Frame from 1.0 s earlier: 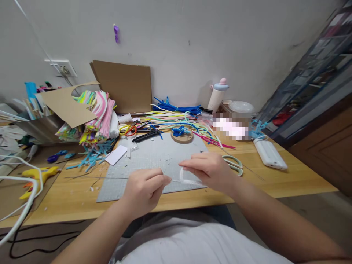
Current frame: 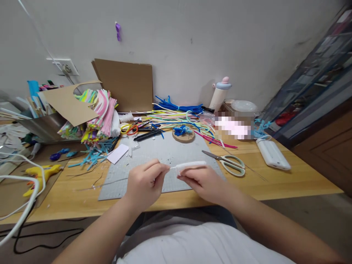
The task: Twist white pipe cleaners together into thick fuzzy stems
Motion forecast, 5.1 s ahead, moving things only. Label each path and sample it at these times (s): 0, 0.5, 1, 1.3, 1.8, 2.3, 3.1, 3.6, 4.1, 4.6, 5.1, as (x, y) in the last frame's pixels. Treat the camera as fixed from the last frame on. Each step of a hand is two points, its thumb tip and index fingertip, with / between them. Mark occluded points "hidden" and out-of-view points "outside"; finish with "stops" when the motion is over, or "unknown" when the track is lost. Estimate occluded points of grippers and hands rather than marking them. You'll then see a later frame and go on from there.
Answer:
wire stem wrapped in white fuzz: (186, 165) (194, 186) (177, 182) (192, 180) (185, 186) (191, 171) (197, 199) (205, 193) (196, 179) (192, 176) (180, 176)
left hand: (165, 171)/(170, 172) (170, 182)/(176, 186) (165, 182)/(169, 188) (169, 180)/(175, 183) (168, 184)/(173, 190) (169, 176)/(175, 178) (172, 191)/(180, 197) (178, 188)/(183, 190) (172, 180)/(177, 183) (174, 181)/(176, 185) (167, 179)/(169, 181)
right hand: (182, 178)/(179, 181) (185, 177)/(183, 178) (185, 182)/(186, 186) (181, 179)/(183, 184) (182, 180)/(183, 183) (176, 178)/(175, 189) (188, 187)/(191, 193) (182, 186)/(180, 190) (185, 186)/(182, 184) (179, 178)/(183, 182) (190, 173)/(187, 175)

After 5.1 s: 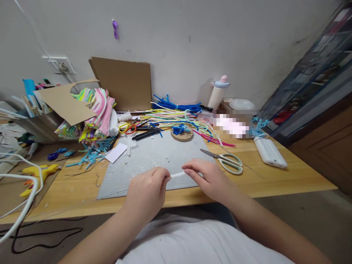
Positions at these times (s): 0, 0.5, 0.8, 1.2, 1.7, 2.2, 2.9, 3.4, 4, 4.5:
wire stem wrapped in white fuzz: (178, 175) (178, 178) (179, 182) (177, 181) (176, 178) (177, 151) (136, 112) (153, 157) stops
left hand: (165, 177)/(166, 179) (162, 181)/(164, 183) (163, 182)/(165, 186) (162, 182)/(166, 186) (164, 179)/(166, 182) (165, 159)/(164, 162) (145, 117)/(144, 119) (165, 159)/(164, 162) (165, 163)/(161, 163) (165, 165)/(164, 166)
right hand: (187, 171)/(184, 173) (192, 177)/(186, 183) (195, 178)/(189, 185) (188, 182)/(184, 186) (186, 179)/(182, 180) (197, 152)/(200, 145) (176, 154)/(173, 155) (172, 166)/(167, 165) (175, 170)/(167, 167) (173, 173)/(167, 174)

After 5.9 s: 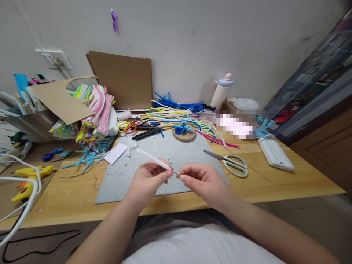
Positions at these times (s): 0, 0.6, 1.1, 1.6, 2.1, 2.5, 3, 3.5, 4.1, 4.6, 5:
wire stem wrapped in white fuzz: (159, 162) (157, 166) (157, 161) (153, 150) (154, 156) (155, 157) (160, 158) (160, 170) (227, 74) (185, 122) (177, 127)
left hand: (174, 171)/(172, 171) (173, 174)/(172, 175) (173, 169)/(172, 170) (167, 157)/(165, 158) (170, 162)/(170, 161) (171, 163)/(170, 164) (172, 168)/(169, 171) (165, 169)/(167, 170) (145, 143)/(155, 137) (174, 143)/(171, 142) (175, 137)/(174, 141)
right hand: (179, 177)/(179, 179) (183, 182)/(180, 183) (179, 175)/(176, 177) (178, 162)/(168, 160) (182, 169)/(171, 163) (178, 168)/(171, 171) (172, 172)/(174, 176) (171, 181)/(176, 185) (232, 103)/(233, 111) (176, 126)/(172, 129) (170, 138)/(170, 139)

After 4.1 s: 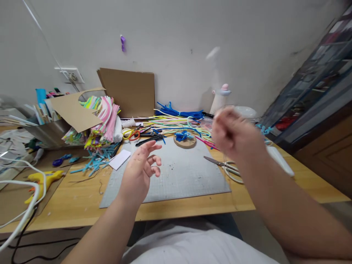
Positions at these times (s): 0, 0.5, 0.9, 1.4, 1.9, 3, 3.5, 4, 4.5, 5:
wire stem wrapped in white fuzz: (216, 92) (185, 130) (178, 134) (183, 145) (178, 157) hidden hidden (180, 174) (179, 172) (171, 157)
white pipe cleaner: hidden hidden hidden hidden hidden (165, 115) (165, 93) (165, 104) (177, 155) (192, 154)
bent white pipe cleaner: hidden hidden hidden hidden hidden (161, 116) (163, 91) (157, 104) (166, 146) (172, 145)
left hand: (149, 149)/(157, 144) (175, 149)/(172, 148) (176, 143)/(175, 148) (177, 154)/(171, 155) (169, 163)/(167, 167) unknown
right hand: (222, 115)/(223, 122) (177, 133)/(174, 136) (171, 144)/(171, 145) (173, 155)/(171, 158) (174, 177)/(166, 173) (174, 116)/(175, 115) (172, 104)/(173, 106) (172, 114)/(175, 117) (180, 152)/(176, 152) (192, 148)/(186, 148)

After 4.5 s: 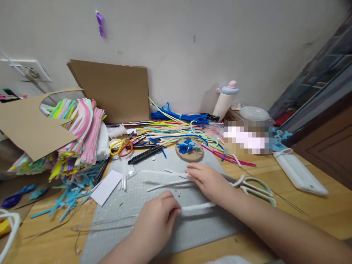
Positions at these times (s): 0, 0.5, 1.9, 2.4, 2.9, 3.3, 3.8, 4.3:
wire stem wrapped in white fuzz: (193, 210) (180, 187) (198, 205) (199, 208) (191, 200) (182, 194) (187, 204) (187, 206)
white pipe cleaner: (187, 181) (211, 185) (222, 204) (222, 204) (222, 204) (231, 190) stops
bent white pipe cleaner: (173, 175) (182, 171) (186, 182) stops
left hand: (177, 208)/(180, 216) (163, 192)/(168, 195) (187, 206)/(187, 208) (187, 209)/(187, 212) (174, 199)/(175, 204) (174, 202)/(179, 203) (180, 209)/(181, 211) (182, 210)/(183, 203)
right hand: (190, 175)/(184, 174) (208, 172)/(198, 172) unknown

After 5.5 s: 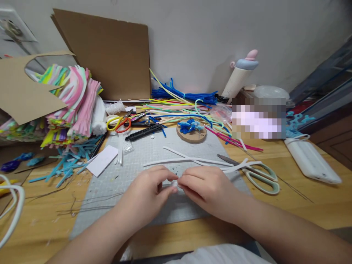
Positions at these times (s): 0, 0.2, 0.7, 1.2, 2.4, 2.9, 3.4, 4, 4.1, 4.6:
wire stem wrapped in white fuzz: (176, 183) (177, 183) (185, 184) (186, 171) (221, 206) (219, 194) (207, 220) (253, 248) (231, 217) hidden
white pipe cleaner: (231, 170) (231, 170) (242, 167) (232, 172) (318, 251) outside hidden outside (207, 258) hidden
left hand: (176, 188)/(180, 181) (177, 187)/(180, 184) (173, 188)/(177, 192) (164, 180)/(169, 183) (180, 230)/(175, 243) (195, 217)/(183, 231) (181, 216)/(185, 224) outside (185, 241)/(189, 254) outside
right hand: (182, 186)/(181, 189) (182, 186)/(182, 189) (191, 179)/(185, 184) (182, 183)/(177, 186) (218, 253)/(205, 261) (229, 232)/(214, 228) (249, 254)/(231, 249) (209, 262)/(203, 258) (210, 254)/(203, 254) outside/(229, 261)

